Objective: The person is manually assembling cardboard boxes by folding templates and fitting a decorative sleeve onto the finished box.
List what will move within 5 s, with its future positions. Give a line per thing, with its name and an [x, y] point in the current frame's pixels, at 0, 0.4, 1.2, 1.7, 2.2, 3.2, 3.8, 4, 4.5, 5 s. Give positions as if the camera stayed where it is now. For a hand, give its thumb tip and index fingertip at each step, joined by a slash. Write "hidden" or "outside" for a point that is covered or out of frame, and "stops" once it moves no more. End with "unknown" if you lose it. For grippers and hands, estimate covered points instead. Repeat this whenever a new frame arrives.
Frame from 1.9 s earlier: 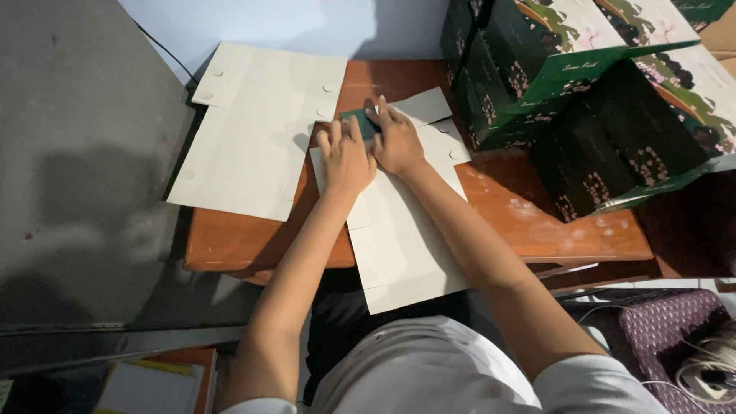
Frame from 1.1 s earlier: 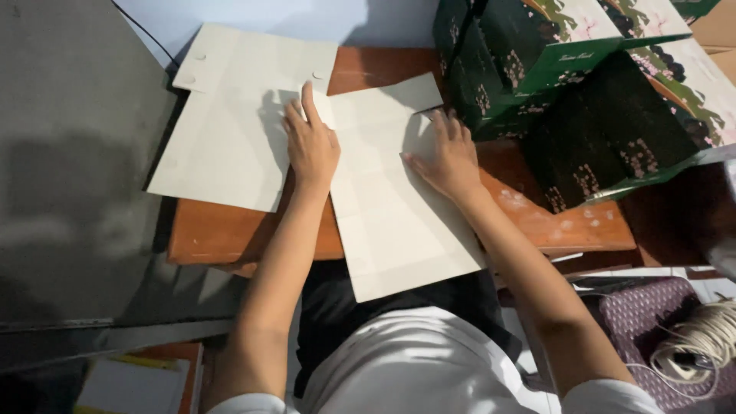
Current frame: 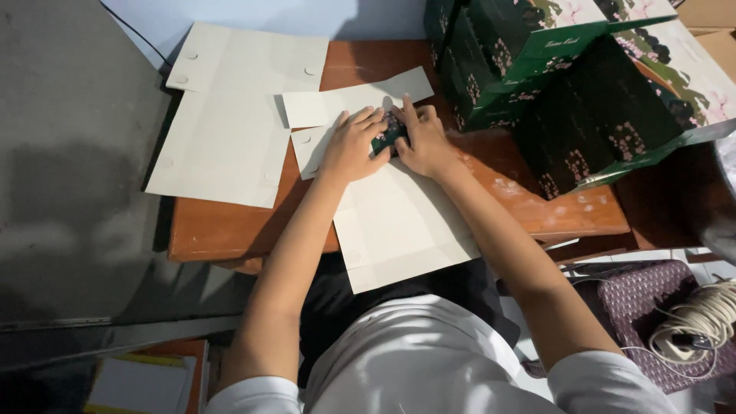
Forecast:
green and white cardboard box template: [389, 182] [386, 180] [384, 174] [382, 167] [381, 171] stops
left hand: [395, 151]/[388, 126] [392, 149]/[388, 121] [391, 158]/[366, 105] [341, 150]/[304, 128] [342, 146]/[316, 104] [361, 191]/[352, 158] [357, 152]/[310, 102] [324, 145]/[315, 106] [401, 189]/[412, 161] [401, 190]/[410, 158]
right hand: [399, 142]/[402, 96] [413, 186]/[415, 125] [411, 133]/[418, 97] [423, 138]/[427, 126] [426, 143]/[432, 135] [369, 142]/[364, 99] [413, 181]/[445, 150] [417, 178]/[444, 156] [411, 198]/[416, 155] [424, 231]/[428, 177]

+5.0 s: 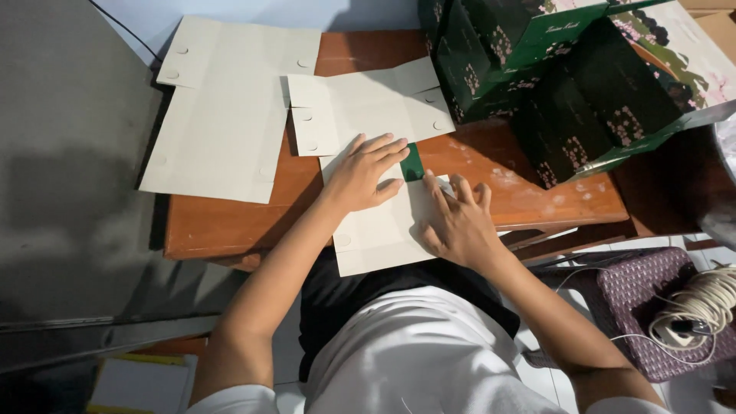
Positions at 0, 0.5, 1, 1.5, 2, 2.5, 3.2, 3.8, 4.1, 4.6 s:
green and white cardboard box template: [385, 168] [385, 167] [385, 166] [387, 164] [379, 157] [377, 130] stops
left hand: [401, 183]/[409, 151] [372, 196]/[314, 166] [374, 203]/[357, 178] [371, 226]/[367, 196] [352, 177]/[356, 146] [403, 202]/[417, 144] [412, 194]/[416, 154] [405, 189]/[420, 145] [387, 200]/[318, 166] [385, 213]/[372, 182]
right hand: [425, 225]/[428, 169] [434, 165]/[459, 121] [374, 187]/[359, 148] [375, 186]/[364, 142] [425, 198]/[447, 171] [415, 191]/[413, 172] [432, 225]/[438, 176] [426, 193]/[439, 146] [443, 175]/[467, 138] [395, 201]/[381, 162]

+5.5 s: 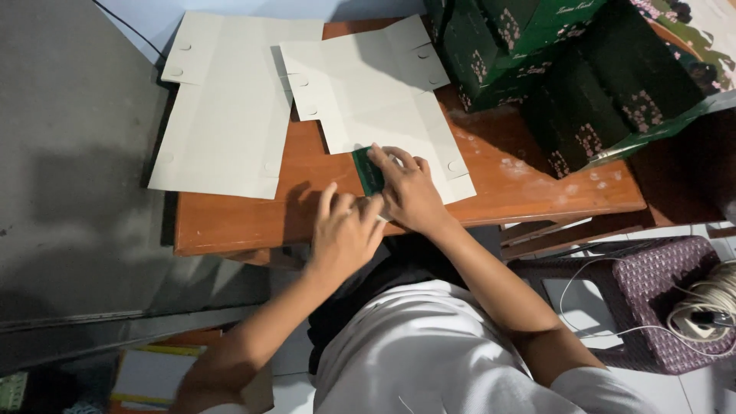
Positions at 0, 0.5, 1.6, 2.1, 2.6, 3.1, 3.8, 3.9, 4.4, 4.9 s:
green and white cardboard box template: [379, 122] [377, 119] [379, 121] [369, 117] [373, 113] stops
left hand: [385, 220]/[377, 202] [396, 207]/[406, 187] [415, 224]/[421, 185] [355, 218]/[357, 193] [384, 206]/[362, 204] [381, 220]/[371, 202] [380, 237]/[369, 207] [381, 233]/[366, 199] [374, 205]/[355, 189] [388, 184]/[376, 175]
right hand: [391, 193]/[378, 145] [438, 205]/[467, 183] [420, 233]/[437, 191] [456, 191]/[455, 172] [382, 219]/[378, 186] [385, 217]/[382, 190] [395, 216]/[385, 190] [412, 212]/[407, 181] [433, 172]/[435, 169] [391, 180]/[399, 147]

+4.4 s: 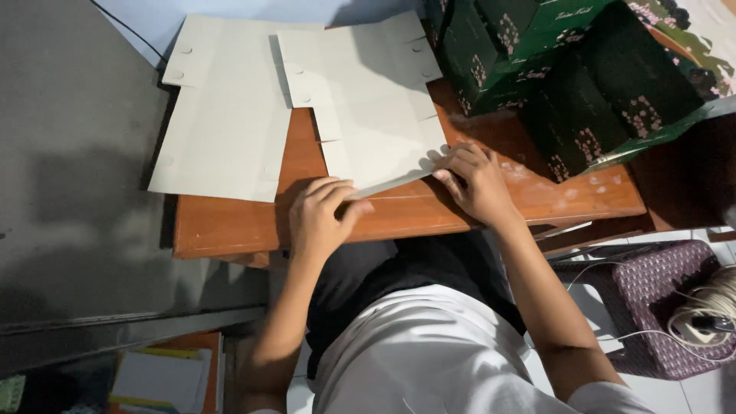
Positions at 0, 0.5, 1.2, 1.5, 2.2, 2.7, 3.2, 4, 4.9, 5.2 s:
green and white cardboard box template: [373, 109] [375, 111] [375, 108] [377, 118] [378, 143] [378, 140] [383, 150] [370, 110] [367, 123] [370, 121]
left hand: [374, 206]/[355, 190] [388, 185]/[376, 176] [358, 191]/[342, 168] [356, 184]/[340, 177] [391, 192]/[375, 162] [353, 200]/[317, 160] [354, 208]/[323, 197] [336, 156]/[312, 136] [324, 171]/[299, 143] [353, 173]/[309, 146]
right hand: [433, 174]/[436, 170] [392, 182]/[399, 148] [441, 174]/[449, 139] [447, 171]/[455, 164] [389, 192]/[395, 140] [434, 185]/[451, 134] [430, 197]/[456, 162] [408, 119]/[433, 86] [418, 166]/[442, 108] [410, 166]/[435, 130]

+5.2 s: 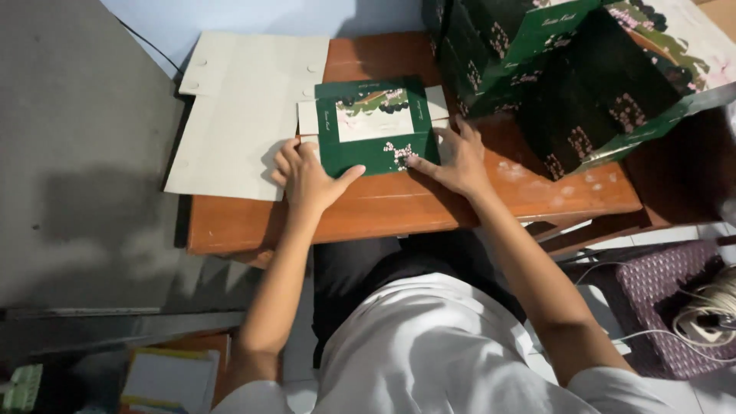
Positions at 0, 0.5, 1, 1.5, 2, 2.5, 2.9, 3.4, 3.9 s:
green and white cardboard box template: [373, 127] [384, 149] [394, 182] [393, 184] [393, 195] [394, 196] [401, 191] [388, 187] [407, 177]
left hand: [356, 176]/[315, 151] [330, 199]/[327, 211] [363, 117]/[360, 80] [370, 124]/[377, 108] [382, 153]/[379, 127] [348, 165]/[331, 135] [354, 122]/[340, 102] [339, 173]/[356, 135] [391, 186]/[362, 147]
right hand: [411, 169]/[435, 135] [439, 185]/[456, 148] [442, 212]/[439, 212] [476, 179]/[469, 178] [388, 156]/[381, 118] [416, 144]/[421, 108] [437, 170]/[470, 109] [474, 187]/[489, 139] [511, 200]/[491, 183]

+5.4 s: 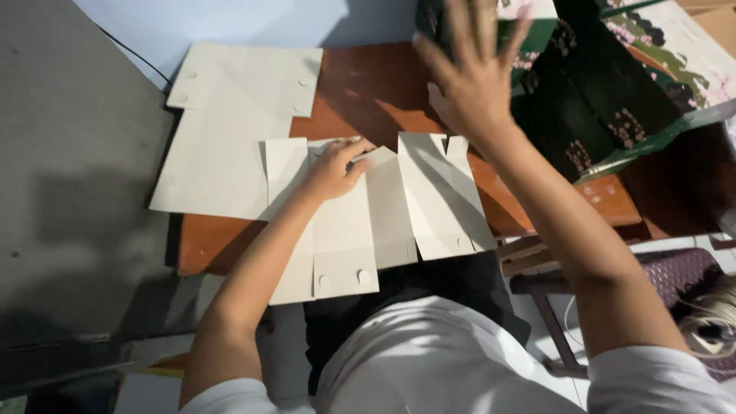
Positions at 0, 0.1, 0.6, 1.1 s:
green and white cardboard box template: [379, 213] [380, 208] [377, 196] [359, 193]
assembled green floral box: [495, 30] [491, 23] [515, 40] [515, 40]
left hand: [369, 157]/[372, 155] [369, 157]/[373, 154] [363, 144]/[360, 145] [340, 146]/[347, 139]
right hand: [433, 64]/[424, 31] [437, 54]/[428, 45] [454, 121]/[470, 79] [443, 226]/[487, 178]

